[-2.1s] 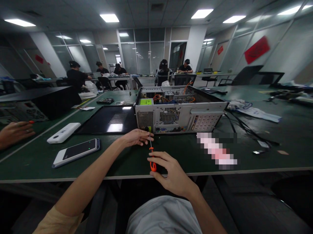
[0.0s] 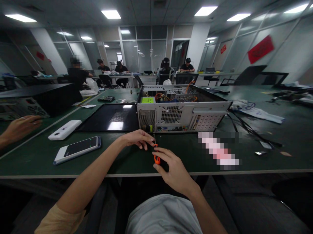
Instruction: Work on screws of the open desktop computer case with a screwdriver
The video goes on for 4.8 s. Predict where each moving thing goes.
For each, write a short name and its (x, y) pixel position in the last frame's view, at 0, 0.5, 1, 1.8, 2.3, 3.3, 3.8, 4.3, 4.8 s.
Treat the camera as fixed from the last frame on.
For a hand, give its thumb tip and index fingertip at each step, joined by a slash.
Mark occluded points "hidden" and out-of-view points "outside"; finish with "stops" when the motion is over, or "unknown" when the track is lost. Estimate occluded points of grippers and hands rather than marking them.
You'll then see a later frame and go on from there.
left hand: (155, 142)/(155, 142) (155, 142)/(156, 142) (155, 143)/(156, 141) (156, 144)/(155, 144) (157, 147)/(152, 142) (159, 148)/(159, 146) stops
right hand: (155, 163)/(150, 154) (156, 164)/(151, 154) (156, 163)/(151, 153) (153, 163)/(155, 158) (153, 160)/(159, 160) (154, 161)/(156, 158) (155, 155)/(161, 163) (154, 159)/(159, 158) (153, 156)/(161, 160)

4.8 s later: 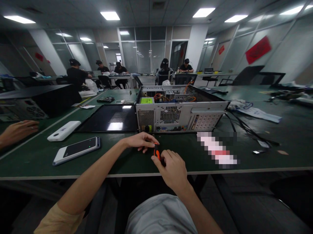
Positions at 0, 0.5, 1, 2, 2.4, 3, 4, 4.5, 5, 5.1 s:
left hand: (157, 148)/(160, 146) (158, 147)/(159, 145) (158, 147)/(159, 145) (159, 146)/(159, 145) (158, 146)/(158, 145) (160, 143)/(159, 144) (160, 143)/(156, 142) (161, 142)/(150, 147) (160, 143)/(154, 149) (160, 142)/(154, 150)
right hand: (152, 156)/(160, 160) (151, 158)/(160, 161) (153, 159)/(159, 153) (156, 153)/(159, 159) (152, 161)/(154, 154) (153, 156)/(156, 151) (152, 161)/(152, 156) (155, 163)/(146, 156) (153, 160)/(154, 150) (152, 160)/(155, 154)

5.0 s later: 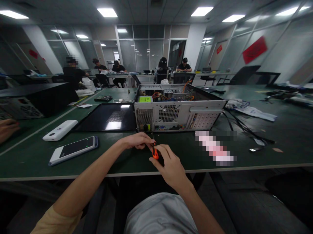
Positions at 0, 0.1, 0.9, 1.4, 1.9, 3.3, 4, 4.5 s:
left hand: (159, 142)/(152, 148) (158, 141)/(153, 149) (160, 140)/(151, 148) (160, 138)/(153, 145) (156, 143)/(154, 145) (155, 139)/(152, 142) (154, 136)/(151, 144) (157, 137)/(151, 144)
right hand: (151, 158)/(152, 149) (151, 159)/(153, 153) (153, 159)/(149, 149) (154, 159)/(149, 153) (150, 161)/(148, 151) (149, 162)/(150, 155) (151, 159)/(152, 151) (152, 161)/(147, 154)

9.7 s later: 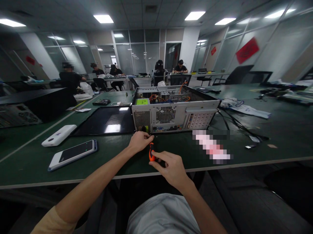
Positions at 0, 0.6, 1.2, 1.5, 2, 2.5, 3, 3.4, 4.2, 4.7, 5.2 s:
right hand: (150, 162)/(150, 155) (149, 163)/(150, 157) (151, 163)/(147, 159) (149, 160)/(155, 158) (153, 156)/(155, 159) (151, 163)/(151, 157) (153, 154)/(158, 162) (151, 160)/(153, 155) (151, 161)/(152, 156) (150, 156)/(156, 155) (151, 156)/(157, 156)

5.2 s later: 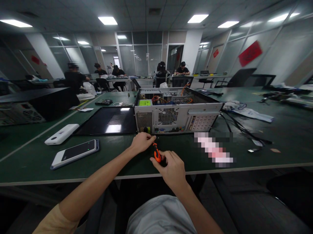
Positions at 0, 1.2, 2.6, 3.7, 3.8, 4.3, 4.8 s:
orange and black screwdriver: (157, 153) (160, 149) (162, 149) (163, 154) (164, 151) (164, 136) (161, 131)
left hand: (155, 136)/(151, 144) (149, 131)/(148, 139) (152, 127)/(150, 127) (152, 129)/(151, 129) (154, 125)/(153, 126) (154, 114)/(157, 116) (155, 115)/(157, 113)
right hand: (153, 157)/(158, 157) (163, 154)/(158, 149) (164, 154)/(163, 153) (162, 155)/(162, 151) (162, 153)/(162, 147) (161, 137)/(159, 133) (158, 131)/(157, 128)

